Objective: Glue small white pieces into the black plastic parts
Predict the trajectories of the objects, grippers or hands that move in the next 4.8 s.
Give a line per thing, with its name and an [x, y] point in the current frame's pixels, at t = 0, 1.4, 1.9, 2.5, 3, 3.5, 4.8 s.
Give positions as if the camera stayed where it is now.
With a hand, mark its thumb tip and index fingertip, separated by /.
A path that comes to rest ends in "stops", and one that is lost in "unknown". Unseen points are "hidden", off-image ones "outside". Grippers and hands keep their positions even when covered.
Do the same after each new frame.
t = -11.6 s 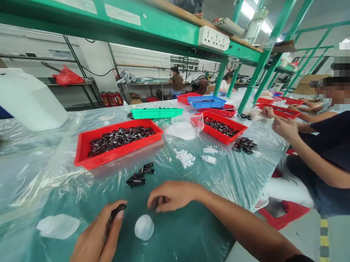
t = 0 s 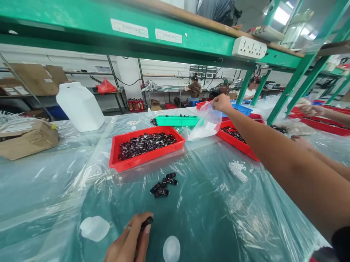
black plastic part: hidden hidden hidden [148, 225] [148, 223] [148, 223] [145, 246]
clear plastic bag of white pieces: [205, 123] [208, 131] stops
small white labelled glue bottle: [241, 177] [240, 172] [224, 147] [220, 148] [217, 149] stops
right hand: [206, 106]/[209, 104] [239, 172]/[240, 168] [221, 149]/[224, 146] [224, 159]/[224, 152] [198, 195]/[192, 180] [195, 194]/[188, 183] [200, 186]/[199, 187]

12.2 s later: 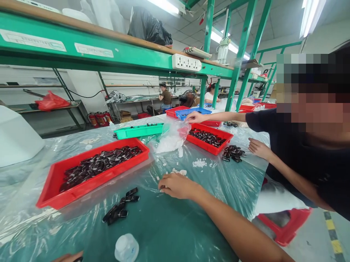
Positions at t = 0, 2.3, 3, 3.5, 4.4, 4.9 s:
translucent squeeze bottle with blue mark: [127, 248] [125, 248] [130, 256] [134, 254] [139, 258] [140, 257]
right hand: [160, 196]/[160, 191] outside/[114, 240] [131, 261]/[111, 252] outside/[116, 247] [137, 260]/[121, 254] [137, 261]/[121, 253]

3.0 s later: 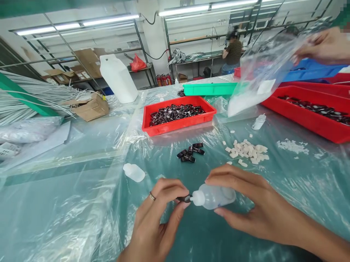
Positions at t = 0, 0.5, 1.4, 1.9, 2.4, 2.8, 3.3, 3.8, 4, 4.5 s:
black plastic part: [184, 199] [185, 198] [190, 200] [190, 200] [188, 199] [192, 202] [193, 202] [193, 201] [192, 200] [169, 181]
translucent squeeze bottle with blue mark: [214, 196] [222, 200] [230, 207] [231, 208] [233, 204] [235, 206] [234, 208] [235, 208] [235, 206] [210, 185]
left hand: [178, 200]/[189, 198] [178, 199]/[189, 194] [182, 200]/[195, 197] [183, 199]/[196, 197] [180, 200]/[192, 196] [182, 201]/[197, 197] [183, 201]/[198, 198] [185, 202]/[198, 197] [183, 201]/[196, 196] [171, 186]/[171, 179]
right hand: [219, 204]/[206, 186] [225, 208]/[211, 185] [230, 208]/[216, 194] [229, 209]/[216, 193] [231, 207]/[218, 191] [234, 213]/[220, 194] [235, 210]/[219, 193] [231, 214]/[219, 196] [232, 211]/[219, 192] [213, 202]/[205, 174]

